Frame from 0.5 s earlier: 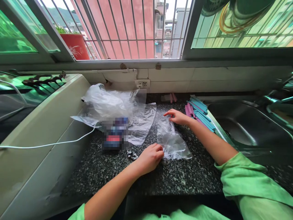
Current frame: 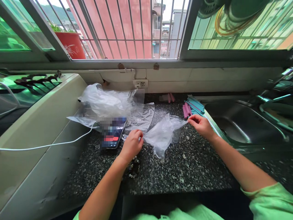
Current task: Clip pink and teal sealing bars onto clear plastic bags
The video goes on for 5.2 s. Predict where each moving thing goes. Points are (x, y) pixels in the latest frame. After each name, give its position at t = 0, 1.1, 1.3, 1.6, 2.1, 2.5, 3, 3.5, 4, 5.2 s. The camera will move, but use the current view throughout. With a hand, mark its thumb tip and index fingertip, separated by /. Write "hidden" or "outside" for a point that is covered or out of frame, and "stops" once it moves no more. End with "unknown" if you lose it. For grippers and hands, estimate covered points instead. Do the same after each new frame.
clear plastic bag: (163, 133) (167, 135) (167, 139) (164, 139) (168, 145) (169, 146) (168, 141) (166, 141) (167, 142) (176, 142)
left hand: (141, 137)/(143, 138) (137, 132)/(138, 133) (134, 136)/(137, 134) (149, 155)/(145, 141) (142, 159)/(145, 161) (145, 139)/(145, 135) (142, 136)/(141, 138) (142, 131)/(141, 132) (146, 134)/(146, 134) (149, 138)/(147, 143)
right hand: (187, 120)/(187, 121) (200, 121)/(201, 121) (204, 130)/(205, 129) (208, 144)/(206, 143) (186, 139)/(188, 142) (176, 129)/(172, 128) (182, 120)/(182, 121) (170, 122)/(169, 122) (163, 121)/(166, 124) (209, 129)/(206, 128)

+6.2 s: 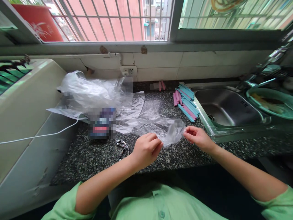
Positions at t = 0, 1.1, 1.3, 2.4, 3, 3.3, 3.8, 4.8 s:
clear plastic bag: (160, 130) (164, 134) (165, 134) (150, 123) (152, 127) stops
left hand: (162, 144)/(161, 147) (172, 174)/(173, 169) (146, 133)/(149, 131) (128, 112)/(126, 109) (139, 134)/(141, 128) (164, 152)/(170, 139) (164, 143)/(166, 135) (169, 149)/(171, 137)
right hand: (182, 134)/(185, 135) (192, 130)/(193, 129) (194, 124)/(192, 120) (180, 110)/(179, 109) (179, 114)/(176, 113) (177, 113)/(177, 114) (181, 112)/(180, 113) (185, 120)/(185, 123)

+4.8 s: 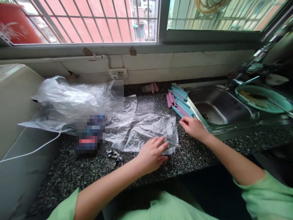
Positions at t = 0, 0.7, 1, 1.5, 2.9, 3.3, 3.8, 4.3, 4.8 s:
clear plastic bag: (146, 131) (146, 131) (152, 133) (158, 134) (138, 133) (139, 133) (138, 136) (141, 136) (141, 138)
left hand: (166, 155)/(167, 142) (176, 150)/(176, 146) (179, 152)/(177, 145) (184, 166)/(174, 152) (118, 136)/(116, 133) (124, 141)/(123, 135) (134, 150)/(133, 141) (143, 153)/(141, 141) (121, 140)/(127, 136)
right hand: (180, 123)/(180, 126) (178, 117)/(177, 118) (183, 119)/(183, 121) (185, 119)/(188, 120) (157, 120)/(156, 119) (159, 123)/(157, 121) (154, 126)/(152, 124) (147, 125)/(143, 122) (151, 149)/(149, 143)

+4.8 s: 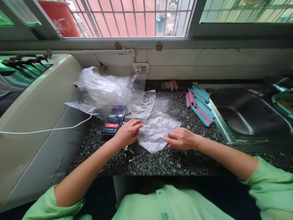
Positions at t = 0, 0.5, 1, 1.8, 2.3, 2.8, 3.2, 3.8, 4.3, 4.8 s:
clear plastic bag: (158, 131) (161, 132) (166, 131) (165, 122) (165, 124) (166, 124) (169, 124) (164, 133) (161, 131) (164, 131)
left hand: (139, 130)/(145, 127) (153, 153)/(158, 137) (152, 135)/(159, 135) (153, 125)/(151, 133) (155, 124)/(152, 118) (159, 136)/(160, 126) (163, 130)/(164, 129) (166, 119)/(165, 118) (161, 112)/(158, 116) (164, 118)/(160, 123)
right hand: (167, 144)/(165, 138) (173, 147)/(171, 149) (184, 140)/(179, 133) (176, 127)/(177, 132) (180, 128)/(179, 125) (178, 133)/(178, 131) (180, 128)/(179, 126) (170, 123)/(174, 124) (169, 120)/(170, 123) (174, 118)/(175, 121)

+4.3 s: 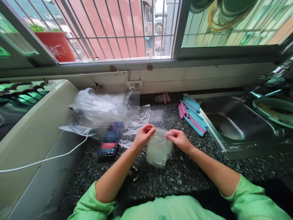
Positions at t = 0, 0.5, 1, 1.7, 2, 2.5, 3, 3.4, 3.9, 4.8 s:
clear plastic bag: (159, 147) (162, 147) (161, 149) (155, 152) (154, 152) (153, 152) (154, 153) (153, 152) (153, 155) (152, 157)
teal sealing bar: (193, 126) (193, 126) (193, 126) (193, 126) (193, 126) (191, 125) (189, 126) (165, 126) (158, 135) (155, 138)
left hand: (156, 129)/(154, 132) (160, 134)/(157, 139) (161, 137)/(158, 140) (152, 139)/(151, 139) (152, 139)/(151, 139) (151, 140)/(150, 140) (151, 140)/(151, 140) (150, 138)/(149, 139) (150, 139)/(150, 140) (150, 136)/(149, 140)
right hand: (165, 136)/(167, 137) (169, 132)/(171, 135) (167, 135)/(169, 137) (195, 132)/(201, 133) (196, 131)/(200, 131) (195, 132)/(198, 131) (196, 134)/(198, 135) (174, 131)/(175, 135) (169, 135)/(170, 143) (168, 143)/(167, 141)

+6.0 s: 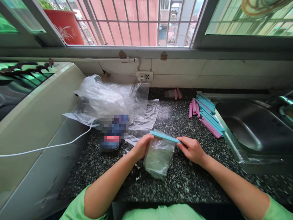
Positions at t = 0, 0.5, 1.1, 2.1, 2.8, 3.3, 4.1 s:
teal sealing bar: (165, 137) (165, 138) (165, 136) (165, 136) (174, 133) (182, 133) (184, 134)
left hand: (156, 136)/(159, 138) (152, 130)/(154, 138) (151, 130)/(154, 138) (151, 130)/(153, 136) (148, 129)/(150, 132) (146, 128)/(149, 130) (146, 128)/(150, 129)
right hand: (178, 143)/(174, 141) (177, 143)/(174, 141) (178, 141)/(174, 138) (178, 139)/(174, 135) (182, 135)/(180, 133) (186, 133)/(183, 130) (188, 134)/(183, 131)

